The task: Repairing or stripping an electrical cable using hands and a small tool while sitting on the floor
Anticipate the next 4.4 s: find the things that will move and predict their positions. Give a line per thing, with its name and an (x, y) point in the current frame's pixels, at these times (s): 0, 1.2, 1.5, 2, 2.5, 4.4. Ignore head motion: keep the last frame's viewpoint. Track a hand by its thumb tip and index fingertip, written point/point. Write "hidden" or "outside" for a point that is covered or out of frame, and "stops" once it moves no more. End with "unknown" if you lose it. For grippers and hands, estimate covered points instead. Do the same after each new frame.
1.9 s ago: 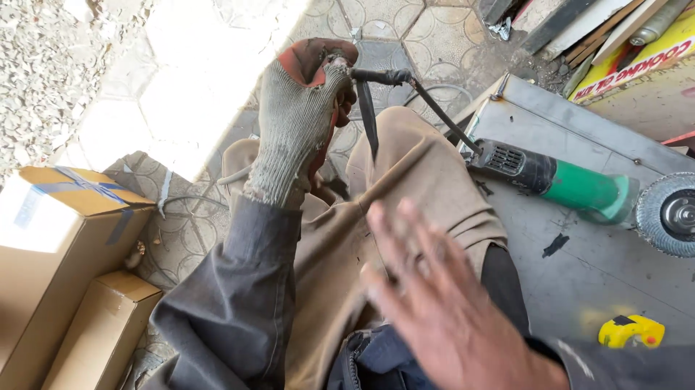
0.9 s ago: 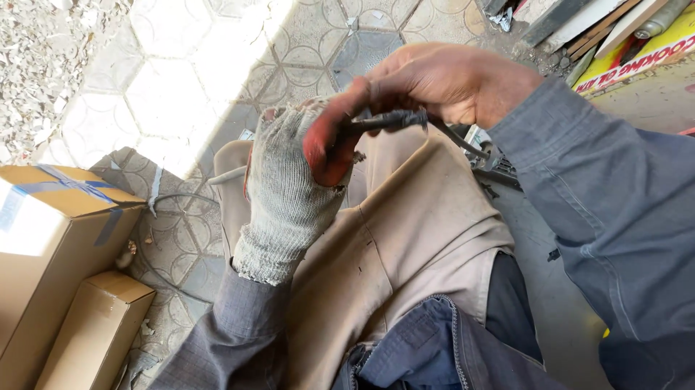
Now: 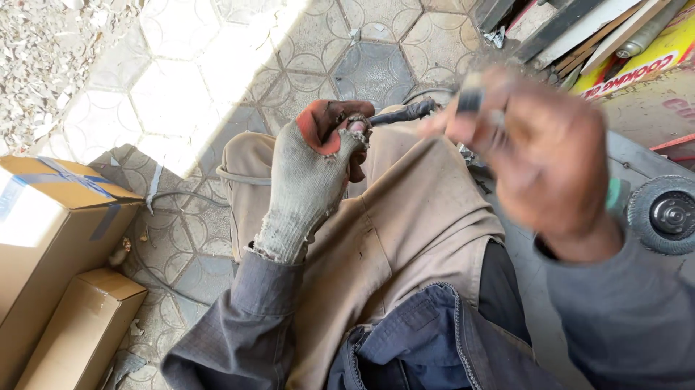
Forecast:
power cable with taped splice: (406, 113) (399, 92) (401, 86) (406, 96) (409, 106) (397, 125)
long black tape strip: (469, 100) (387, 151) (372, 125) (371, 136) (371, 146) (422, 67)
left hand: (361, 122)/(366, 115) (360, 83)/(361, 57) (362, 70)/(362, 47) (368, 80)/(370, 57) (359, 76)/(366, 66) (354, 136)/(352, 116)
right hand: (443, 134)/(442, 133) (368, 151)/(379, 114) (349, 244)/(374, 162) (455, 60)/(434, 50) (403, 141)/(359, 125) (480, 19)/(477, 35)

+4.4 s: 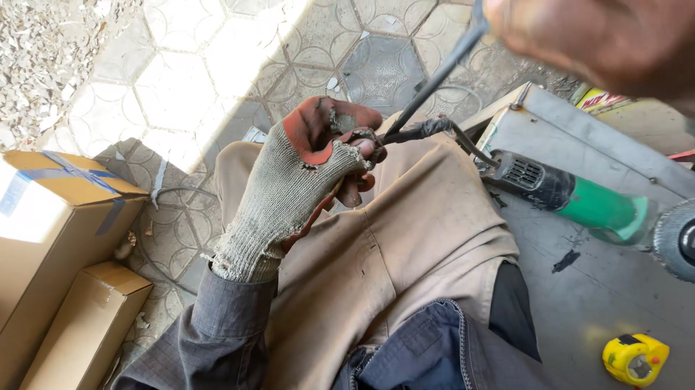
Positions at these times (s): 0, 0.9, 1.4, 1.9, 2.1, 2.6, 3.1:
power cable with taped splice: (419, 131) (451, 145) (446, 139) (430, 87) (444, 77) (469, 104) (445, 95)
long black tape strip: (447, 67) (461, 242) (418, 184) (410, 148) (405, 166) (420, 187) (409, 187)
left hand: (372, 143)/(370, 119) (396, 155)/(407, 117) (396, 142)/(393, 105) (387, 69)/(383, 40) (406, 55)/(401, 28) (443, 116)/(425, 65) (394, 103)/(395, 112)
right hand: (517, 15)/(511, 33) (438, 166)/(398, 165) (424, 191)/(410, 204) (407, 177)/(410, 144) (390, 268)/(420, 204) (436, 121)/(424, 108) (423, 160)/(407, 138)

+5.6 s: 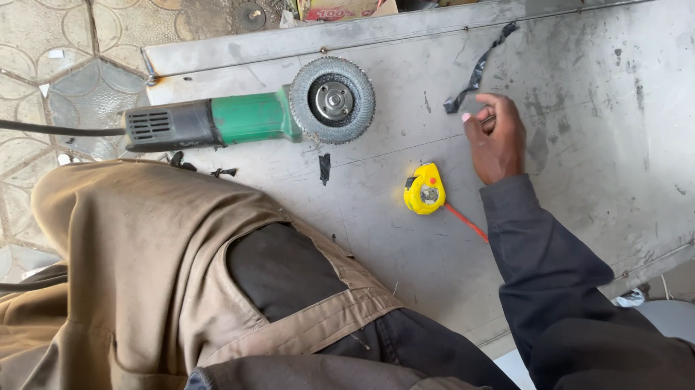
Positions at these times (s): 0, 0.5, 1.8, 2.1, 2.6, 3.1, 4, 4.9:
power cable with taped splice: (43, 129) outside (6, 269) (68, 268) (19, 256) outside (14, 257) (18, 324)
short black tape strip: hidden hidden hidden hidden outside (92, 225) (40, 280) (160, 270)
left hand: (30, 220)/(35, 145) (3, 301)/outside (33, 344)/(16, 314) (87, 313)/(59, 301) (32, 298)/(39, 263) outside (35, 301)/(27, 294) (56, 346)/outside
right hand: (468, 117)/(476, 98) (106, 261)/(83, 240) (148, 167)/(135, 164) (39, 238)/(18, 216) (24, 267)/outside (153, 261)/(166, 272) outside (147, 244)/(162, 254)

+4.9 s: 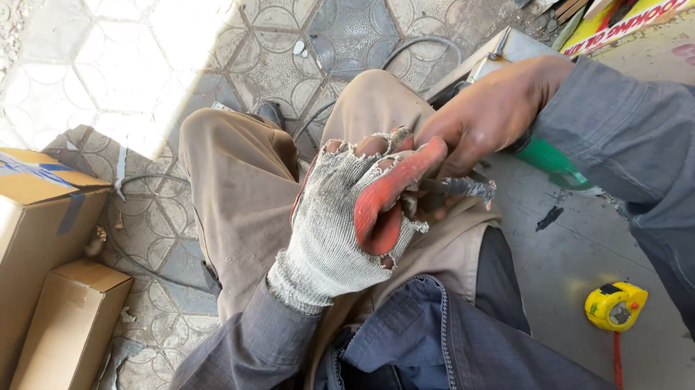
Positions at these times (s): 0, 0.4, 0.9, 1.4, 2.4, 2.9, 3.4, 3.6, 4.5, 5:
power cable with taped splice: (454, 186) (429, 183) (457, 176) (463, 180) (466, 185) (424, 164) (408, 152) (365, 117) (423, 140) (423, 150)
short black tape strip: (432, 200) (413, 154) (491, 178) (476, 228) (468, 232) (431, 205) (439, 194) (409, 159) (389, 133) (380, 120)
left hand: (426, 215)/(434, 141) (379, 209)/(400, 172) (398, 198)/(411, 176) (412, 199)/(417, 177) (415, 206)/(422, 186) (391, 167)/(397, 173) (369, 154)/(379, 161) (339, 130)/(353, 137) (372, 158)/(404, 111) (358, 152)/(397, 131)
right hand: (452, 177)/(438, 189) (427, 140)/(413, 146) (555, 198)/(488, 184) (520, 265)/(496, 250) (506, 277)/(484, 257) (471, 263)/(456, 251) (492, 258)/(474, 228) (503, 280)/(489, 283) (419, 151)/(394, 158) (402, 131)/(397, 139)

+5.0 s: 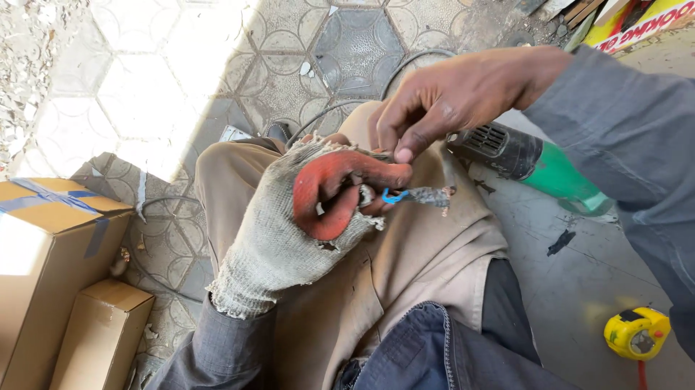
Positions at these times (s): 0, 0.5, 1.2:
power cable with taped splice: (421, 195) (405, 184) (372, 134)
short black tape strip: (382, 155) (433, 203) (518, 284)
left hand: (357, 196)/(394, 177) (355, 196)/(359, 184) (339, 147)/(336, 142)
right hand: (405, 166)/(400, 173) (468, 182)/(452, 179) (538, 328)/(527, 294)

